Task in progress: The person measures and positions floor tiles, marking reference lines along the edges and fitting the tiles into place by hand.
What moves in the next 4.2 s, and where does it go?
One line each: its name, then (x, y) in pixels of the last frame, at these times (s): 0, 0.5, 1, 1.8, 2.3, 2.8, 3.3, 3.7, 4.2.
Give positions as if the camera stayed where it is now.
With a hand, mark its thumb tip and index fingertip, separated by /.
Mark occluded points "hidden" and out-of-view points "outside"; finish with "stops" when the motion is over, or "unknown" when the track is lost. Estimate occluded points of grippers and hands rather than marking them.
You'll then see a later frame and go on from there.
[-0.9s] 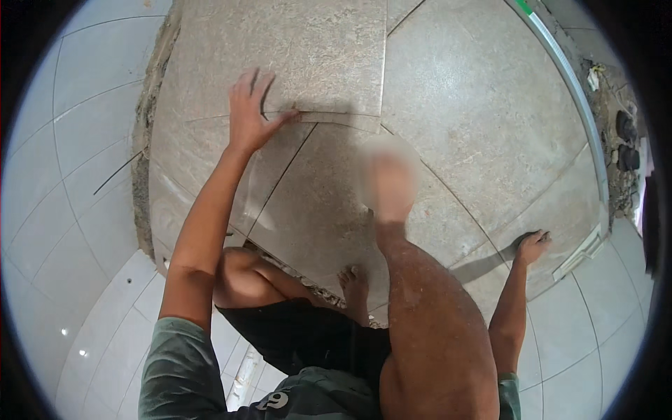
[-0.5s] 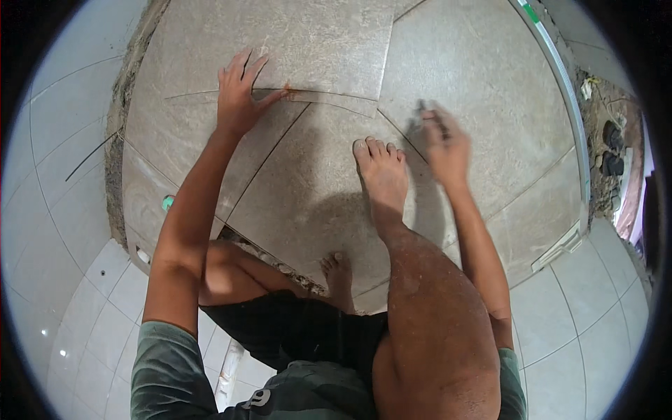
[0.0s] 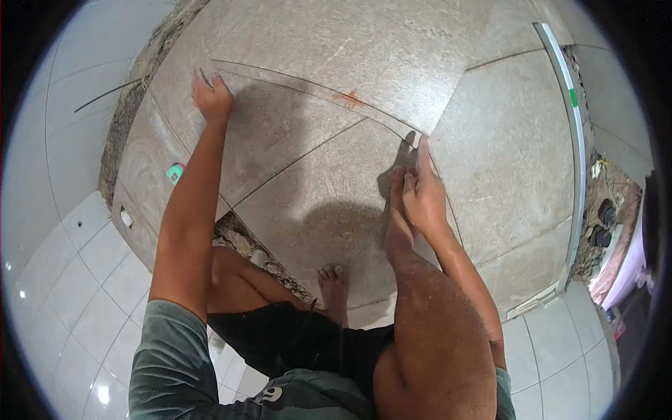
small dark marking pen: hidden hidden hidden (426, 171) (439, 176) hidden hidden hidden hidden
left hand: (218, 73)/(199, 67) (197, 71)/(179, 64) (230, 62)/(217, 57) (237, 68)/(216, 62) (231, 69)/(217, 63) (219, 77)/(203, 71) (224, 81)/(213, 74) (228, 82)/(217, 74) (231, 82)/(220, 73)
right hand: (411, 180)/(425, 143) (387, 179)/(397, 148) (411, 181)/(414, 159) (415, 174)/(423, 151) (424, 168)/(433, 152) (391, 76)/(397, 49) stops

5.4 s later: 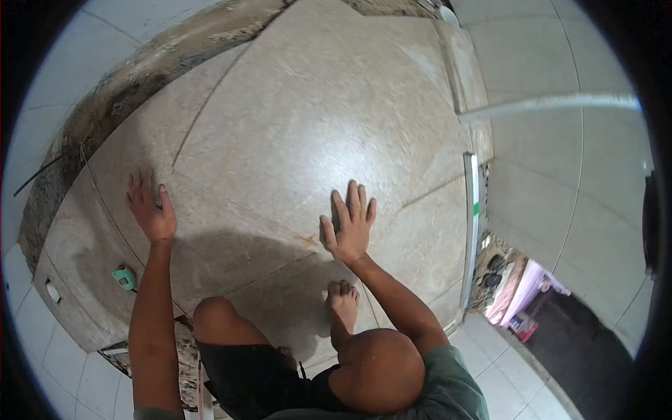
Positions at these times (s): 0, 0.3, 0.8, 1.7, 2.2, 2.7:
large beige floor tile: (320, 126) (320, 126) (308, 126) (309, 141) (312, 151) (315, 148)
left hand: (162, 187)/(149, 170) (153, 178)/(142, 163) (187, 130)/(165, 138) (169, 176)/(162, 190) (229, 239)/(233, 268) (252, 240)/(257, 270)
right hand: (326, 218)/(337, 192) (327, 215)/(337, 190) (373, 217)/(385, 206) (407, 193)/(401, 200) (421, 138)/(421, 148) (426, 123)/(428, 128)

